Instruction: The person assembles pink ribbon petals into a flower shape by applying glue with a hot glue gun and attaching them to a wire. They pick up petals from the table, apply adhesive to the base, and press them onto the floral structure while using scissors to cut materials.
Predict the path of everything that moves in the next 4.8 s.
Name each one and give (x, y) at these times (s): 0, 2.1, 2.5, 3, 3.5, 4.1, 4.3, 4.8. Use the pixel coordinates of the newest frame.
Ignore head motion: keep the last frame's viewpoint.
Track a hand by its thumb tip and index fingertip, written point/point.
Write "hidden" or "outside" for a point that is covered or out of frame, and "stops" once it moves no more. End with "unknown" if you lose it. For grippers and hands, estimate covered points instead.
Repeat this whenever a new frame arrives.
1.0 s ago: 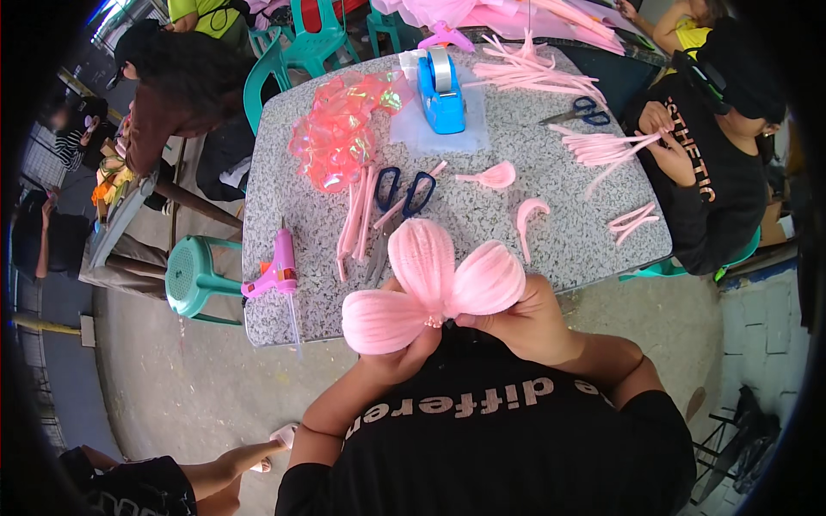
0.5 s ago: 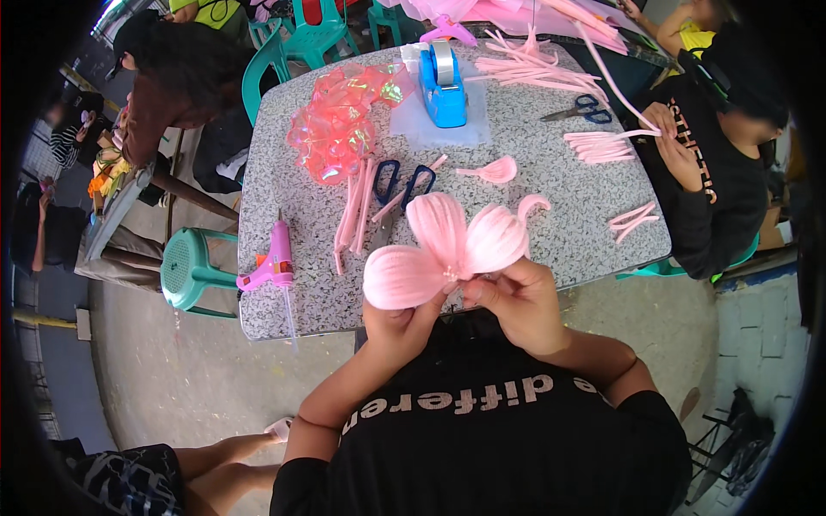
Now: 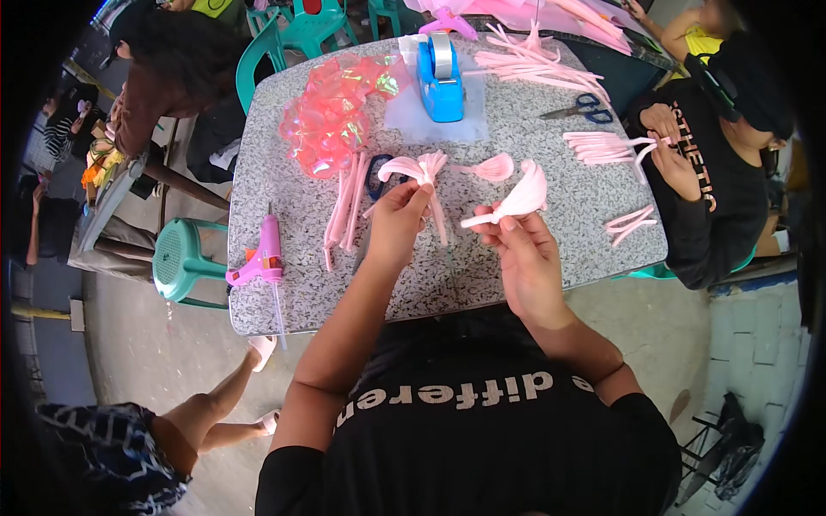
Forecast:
pink hot glue gun: (266, 257) (249, 258) (211, 308) (384, 304) (394, 302) (403, 305) stops
pink two-petal flower on wire stem: (416, 172) (422, 189) stops
single pink petal: (523, 197) (491, 183) (472, 183) (480, 184) (493, 185) stops
left hand: (428, 187)/(434, 190) (242, 281)/(243, 249) (241, 311)/(238, 283) (403, 330)/(386, 304) (414, 328)/(396, 303) (421, 334)/(402, 304) stops
right hand: (510, 217)/(496, 208) (507, 226)/(488, 224) (491, 227)/(480, 227) (480, 241)/(481, 222) (485, 238)/(478, 222) (488, 236)/(472, 228) (490, 236)/(473, 228) (490, 243)/(472, 229)

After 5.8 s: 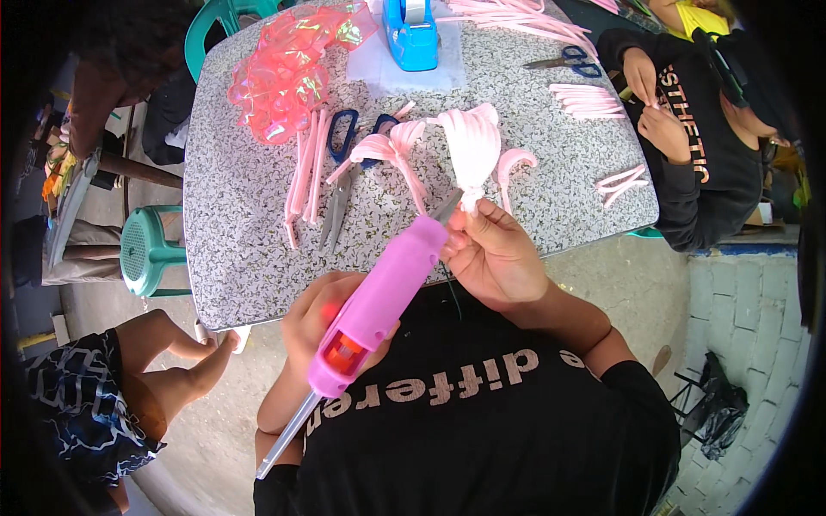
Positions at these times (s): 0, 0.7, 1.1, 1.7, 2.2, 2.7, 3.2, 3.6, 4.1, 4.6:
pink hot glue gun: (378, 304) (231, 304) (223, 235) (198, 228) (220, 231) (222, 242) (220, 254) (219, 258) (216, 263) (216, 263)
pink two-petal flower on wire stem: (392, 147) (392, 147) (392, 147) (392, 147) (392, 147) (392, 147) (392, 147) (392, 147) (391, 148) (372, 173)
single pink petal: (472, 147) (472, 146) (483, 142) (487, 143) (572, 133) (530, 136) (522, 135) (515, 140) (508, 140) (525, 135)
left hand: (401, 320)/(374, 294) (260, 293)/(224, 277) (214, 267)/(192, 240) (211, 256)/(190, 228) (229, 259)/(206, 230) (231, 266)/(198, 250) (235, 284)/(201, 268) (211, 273)/(193, 265) (414, 166)/(416, 166) (434, 231)/(422, 197)
right hand: (477, 207)/(457, 204) (476, 205)/(463, 204) (481, 193)/(472, 190) (509, 189)/(496, 178) (564, 198)/(550, 181) (552, 197)/(529, 181) (539, 199)/(521, 183) (527, 200)/(510, 185) (521, 206)/(501, 184) (511, 213)/(516, 177)

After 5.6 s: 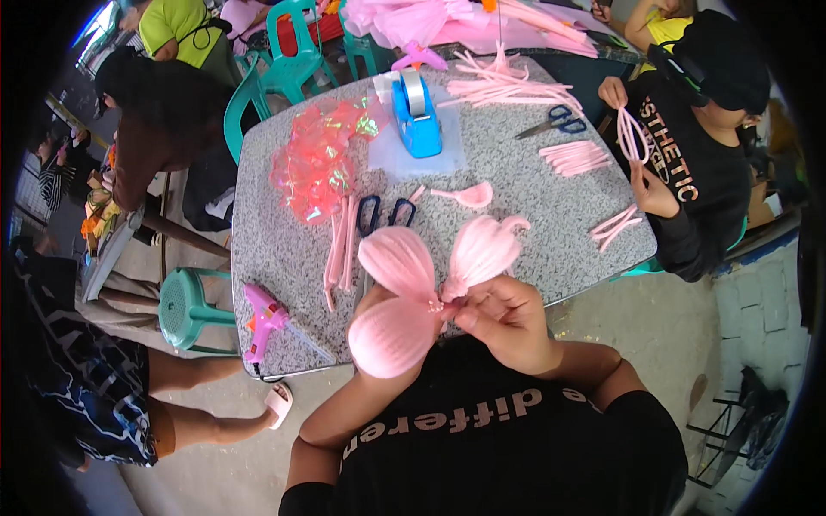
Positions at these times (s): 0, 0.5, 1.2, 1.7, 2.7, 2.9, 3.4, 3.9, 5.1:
pink two-petal flower on wire stem: (404, 302) (407, 303) (404, 278) (413, 277) (404, 272) (402, 270) (383, 287) (409, 307) (417, 313)
single pink petal: (481, 253) (488, 260) (497, 241) (502, 240) (462, 238) (452, 242) (466, 233) (483, 251) (491, 273)
left hand: (444, 316)/(419, 294) (444, 319)/(423, 297) (431, 312)/(426, 304) (433, 305)/(422, 293) (427, 308)/(420, 284) (426, 303)/(415, 280) (416, 308)/(406, 285) (440, 335)/(434, 314) (443, 344)/(432, 313)
right hand: (464, 315)/(453, 298) (465, 316)/(452, 303) (471, 290)/(469, 283) (480, 284)/(481, 276) (473, 283)/(461, 271) (475, 285)/(464, 272) (477, 285)/(467, 274) (475, 312)/(471, 289) (464, 331)/(465, 292)

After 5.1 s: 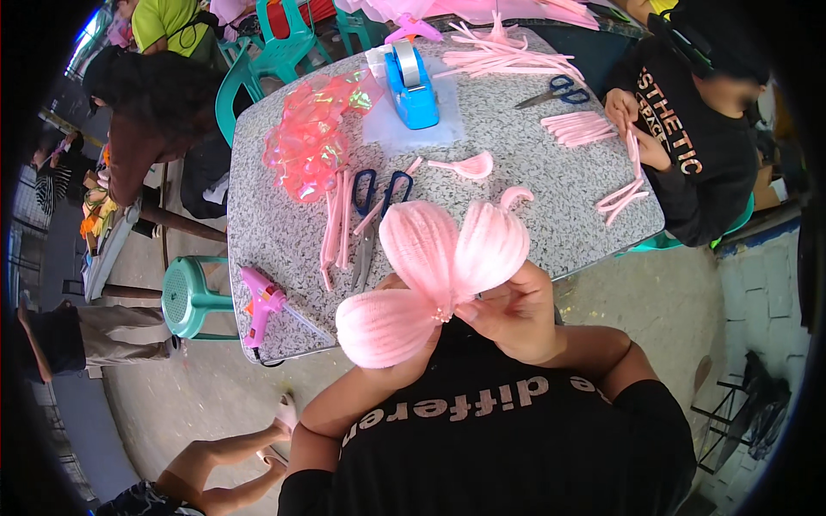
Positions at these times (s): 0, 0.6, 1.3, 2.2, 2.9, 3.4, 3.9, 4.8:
pink two-petal flower on wire stem: (410, 292) (419, 296) (369, 279) (383, 259) (385, 286) (388, 295) (387, 306) (388, 303)
single pink petal: (490, 246) (493, 248) (471, 224) (462, 213) (452, 233) (452, 236) (457, 244) (461, 251)
left hand: (443, 322)/(430, 290) (439, 314)/(434, 286) (413, 301)/(413, 271) (417, 285)/(404, 268) (421, 300)/(394, 273) (423, 302)/(405, 280) (430, 309)/(424, 293) (424, 303)/(406, 285)
right hand: (463, 309)/(463, 268) (465, 306)/(472, 275) (472, 266)/(462, 244) (464, 245)/(447, 232) (460, 280)/(446, 265) (454, 284)/(440, 276) (454, 298)/(441, 276) (453, 299)/(448, 283)

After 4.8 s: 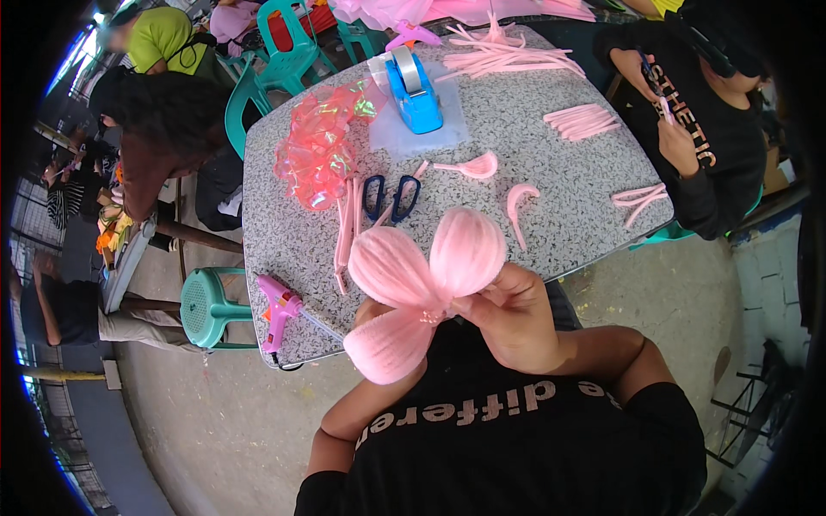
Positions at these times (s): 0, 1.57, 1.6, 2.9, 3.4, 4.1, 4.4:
pink two-petal flower on wire stem: (399, 307) (334, 204) (335, 203) (402, 269) (408, 286) (331, 251) (298, 244)
single pink petal: (466, 253) (304, 220) (305, 217) (484, 234) (490, 245) (392, 203) (361, 211)
left hand: (434, 305)/(415, 288) (314, 260)/(332, 239) (314, 259)/(332, 239) (433, 303)/(421, 278) (422, 305)/(396, 277) (371, 275)/(369, 255) (334, 279)/(320, 255)
right hand: (460, 301)/(454, 285) (547, 250)/(563, 239) (551, 245)/(565, 236) (459, 295)/(464, 279) (459, 306)/(453, 288) (505, 274)/(517, 266) (569, 255)/(584, 253)

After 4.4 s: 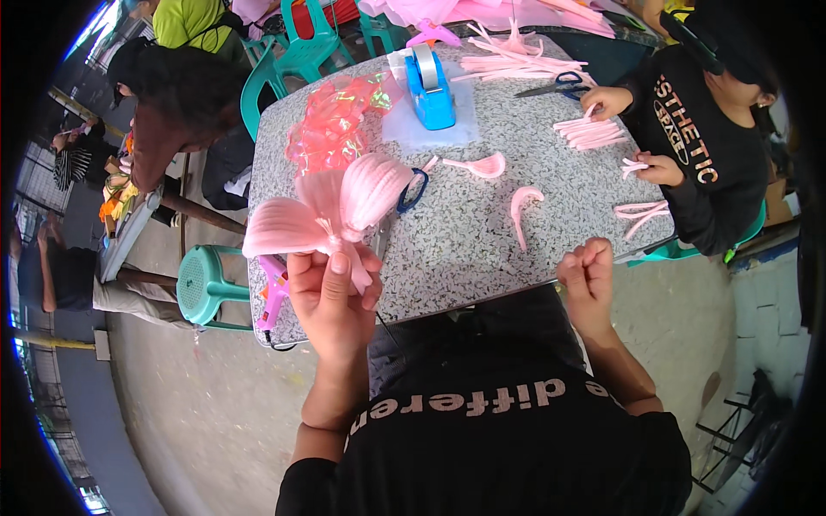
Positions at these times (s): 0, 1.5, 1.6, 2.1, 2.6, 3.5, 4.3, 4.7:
pink two-petal flower on wire stem: (307, 217) (333, 205) (338, 208) (352, 218) (347, 271) (399, 285) (407, 296) (405, 291)
single pink petal: (372, 191) (377, 168) (387, 172) (409, 179) (406, 211) (488, 254) stops
left hand: (339, 253)/(327, 230) (366, 227)/(356, 206) (378, 228)/(369, 204) (388, 243)/(388, 226) (391, 291)/(378, 254) (437, 312)/(408, 288) (429, 300)/(413, 294) (429, 297)/(416, 281)
right hand: (567, 257)/(582, 257) (605, 273)/(599, 267) (491, 304)/(490, 291) (486, 328)/(494, 321) (565, 349)/(576, 344) (457, 299)/(455, 271) (460, 303)/(458, 284) (460, 294)/(455, 279)

